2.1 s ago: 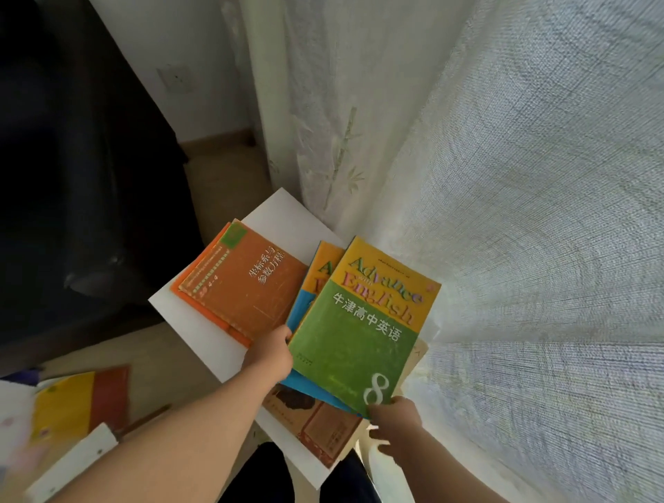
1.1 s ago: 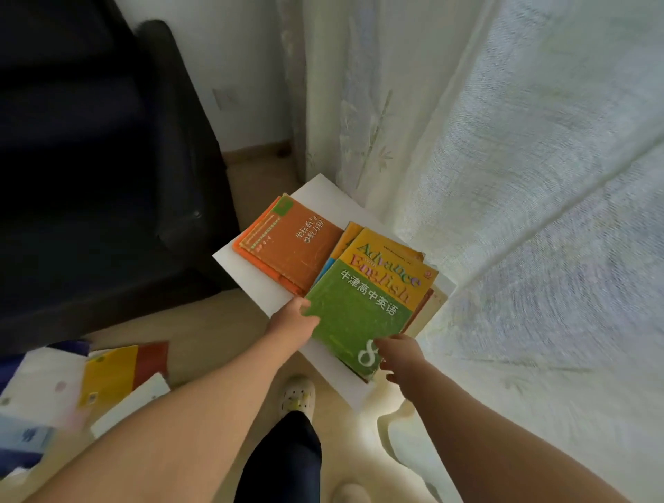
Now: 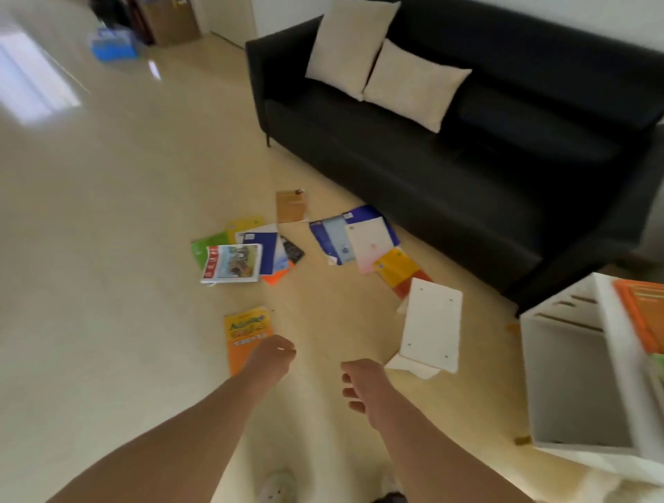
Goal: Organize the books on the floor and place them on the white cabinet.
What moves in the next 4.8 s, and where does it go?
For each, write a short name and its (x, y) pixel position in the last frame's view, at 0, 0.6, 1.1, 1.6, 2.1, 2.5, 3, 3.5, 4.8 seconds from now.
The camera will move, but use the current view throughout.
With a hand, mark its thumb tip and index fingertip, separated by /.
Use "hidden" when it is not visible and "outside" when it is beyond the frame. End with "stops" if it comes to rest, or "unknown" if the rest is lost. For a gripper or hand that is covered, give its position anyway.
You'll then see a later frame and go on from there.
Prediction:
illustrated magazine with red title band: (232, 263) (232, 263) (232, 263) (232, 263) (234, 264) (235, 242) (243, 232) (245, 246) (239, 225)
dark blue textbook: (264, 247) (264, 247) (264, 247) (264, 247) (264, 247) (264, 247) (262, 264) (266, 266) (241, 236)
pale blue physics textbook: (278, 252) (278, 252) (278, 252) (278, 252) (278, 252) (278, 252) (282, 259) (276, 262) (233, 244)
left hand: (290, 355)/(296, 352) (226, 251)/(230, 253) (200, 194)/(208, 199) (205, 220)/(210, 226) (238, 270)/(245, 261) (236, 252)/(242, 249) (237, 246)/(247, 242) (231, 241)/(220, 246) (237, 228)/(235, 230)
right hand: (342, 368)/(342, 372) (283, 267)/(279, 266) (221, 218)/(215, 213) (213, 245)/(210, 241) (247, 268)/(247, 273) (259, 247)/(252, 249) (255, 268)/(268, 271) (257, 266)/(257, 269) (255, 230)/(253, 226)

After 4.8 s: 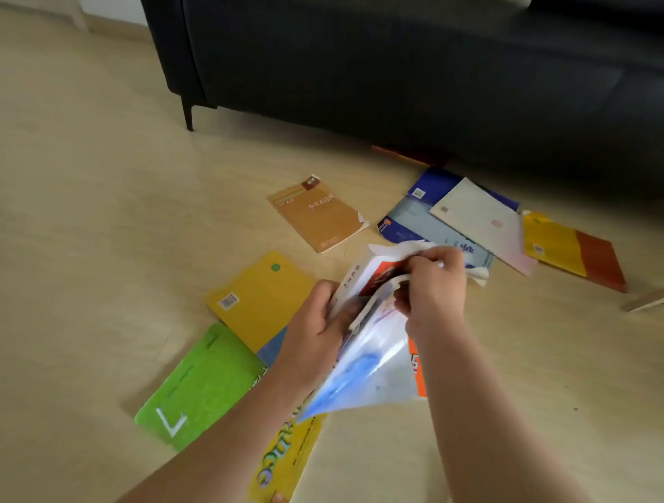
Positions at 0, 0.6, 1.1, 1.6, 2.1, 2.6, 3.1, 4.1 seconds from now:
illustrated magazine with red title band: (363, 280) (324, 420) (308, 455) hidden hidden hidden hidden hidden
dark blue textbook: (363, 311) (353, 289) (293, 336) (292, 344) (292, 344) (292, 344) (290, 340) (285, 333)
pale blue physics textbook: (368, 353) (398, 347) (374, 403) (383, 414) (379, 413) (381, 415) (385, 420) (299, 498)
orange English 5 textbook: outside outside outside outside outside (595, 437) (480, 270) (361, 409)
left hand: (361, 292)/(353, 303) (389, 321)/(377, 286) (331, 363)/(326, 351) (384, 390)/(382, 352) (372, 410)/(382, 371) (379, 414)/(381, 372) (395, 288)/(361, 248) (334, 396)/(305, 398)
right hand: (411, 272)/(417, 259) (441, 289)/(441, 286) (447, 441)/(443, 428) (472, 480)/(473, 453) (471, 494)/(471, 482) (518, 367)/(507, 368) (534, 239)/(567, 227) (371, 426)/(376, 428)

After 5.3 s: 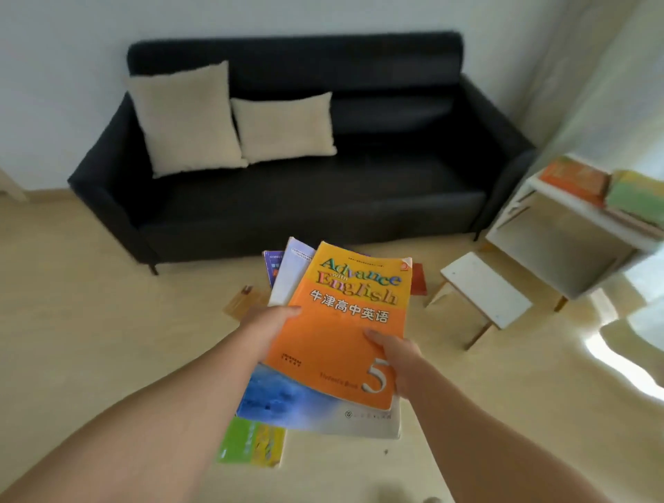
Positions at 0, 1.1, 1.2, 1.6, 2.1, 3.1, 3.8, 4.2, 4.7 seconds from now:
dark blue textbook: (273, 265) outside outside (635, 93) (604, 116) (651, 90) outside hidden hidden
pale blue physics textbook: (301, 404) (633, 206) (629, 194) (607, 175) (574, 189) (601, 163) (597, 179) (597, 179) hidden
orange English 5 textbook: (342, 324) (661, 185) (655, 175) (616, 160) (589, 177) (626, 145) (622, 166) (622, 166) hidden
left hand: (303, 306)/(291, 312) (646, 150)/(624, 155) (642, 144)/(621, 149) (608, 135)/(590, 139) (579, 156)/(564, 159) (601, 146)/(589, 147) (612, 233)/(603, 234) (565, 337)/(580, 341) (352, 399)/(357, 395)
right hand: (359, 332)/(366, 339) outside outside (639, 157)/(638, 162) (607, 171)/(604, 178) (633, 149)/(633, 152) (648, 238)/(638, 243) (612, 325)/(608, 330) (398, 401)/(402, 405)

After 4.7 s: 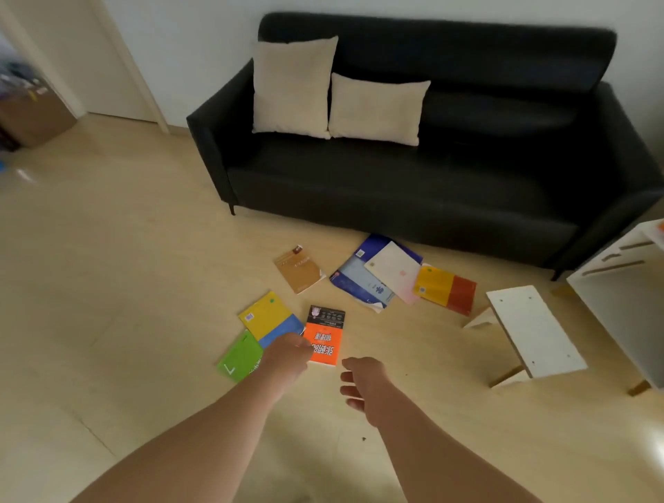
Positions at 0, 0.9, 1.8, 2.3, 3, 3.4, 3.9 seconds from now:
blue and yellow English 10 textbook: (271, 318) (271, 318) (272, 326) (263, 305) (244, 344) (257, 361) (254, 356)
green English 7 textbook: (243, 358) (243, 358) (243, 358) (243, 358) (243, 358) (243, 358) (261, 373)
left hand: (306, 348)/(312, 346) (223, 302)/(227, 303) (258, 362)/(267, 345) (253, 291)/(256, 296) (273, 318)/(270, 318) (264, 360)/(278, 336) (268, 346)/(261, 336)
right hand: (344, 366)/(343, 370) (254, 321)/(248, 320) (287, 351)/(286, 352) (289, 332)/(302, 331) (262, 335)/(262, 333) (288, 358)/(288, 359) (305, 357)/(302, 360)

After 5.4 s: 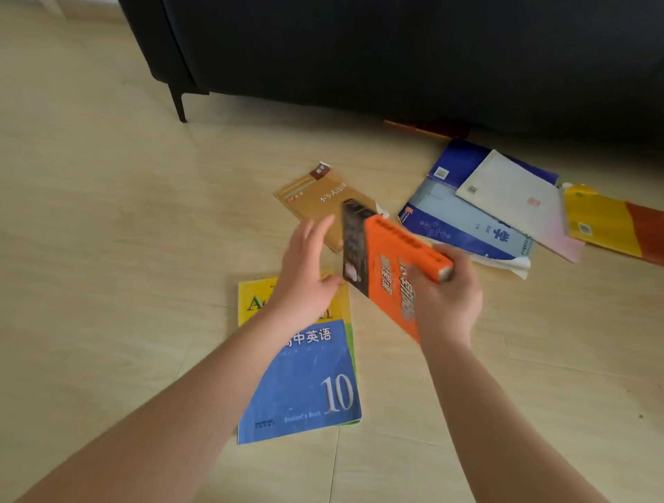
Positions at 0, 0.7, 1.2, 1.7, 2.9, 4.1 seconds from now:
blue and yellow English 10 textbook: (298, 358) (328, 319) (336, 332) (354, 302) hidden hidden
green English 7 textbook: (352, 353) (343, 324) (349, 332) (201, 414) hidden hidden
orange and black physics book: (392, 268) (287, 344) (293, 358) (284, 335) hidden hidden
left hand: (338, 269)/(331, 209) (263, 307)/(266, 322) (276, 349)/(262, 351) (270, 303)/(263, 316) unknown
right hand: (412, 262)/(428, 240) (323, 348)/(335, 352) (316, 369)/(329, 380) (319, 345)/(335, 356) unknown

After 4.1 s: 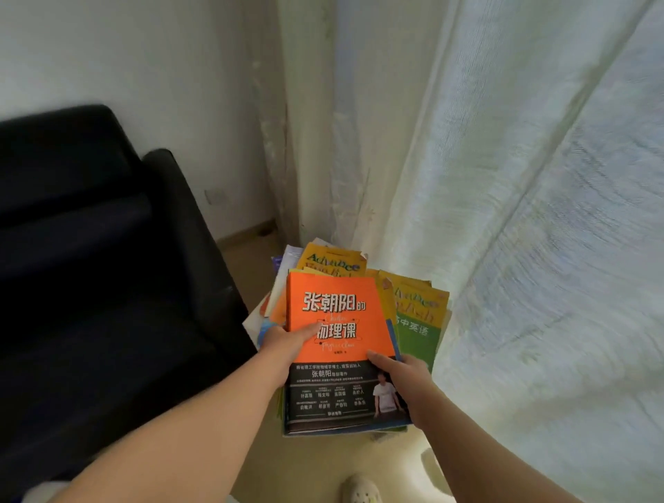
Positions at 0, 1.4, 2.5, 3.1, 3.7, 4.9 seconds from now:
blue and yellow English 10 textbook: (390, 327) (375, 333) hidden hidden hidden hidden
left hand: (324, 324)/(313, 327) (89, 443)/(91, 435) outside outside outside outside
right hand: (362, 352)/(369, 361) (145, 423)/(155, 415) outside outside outside outside

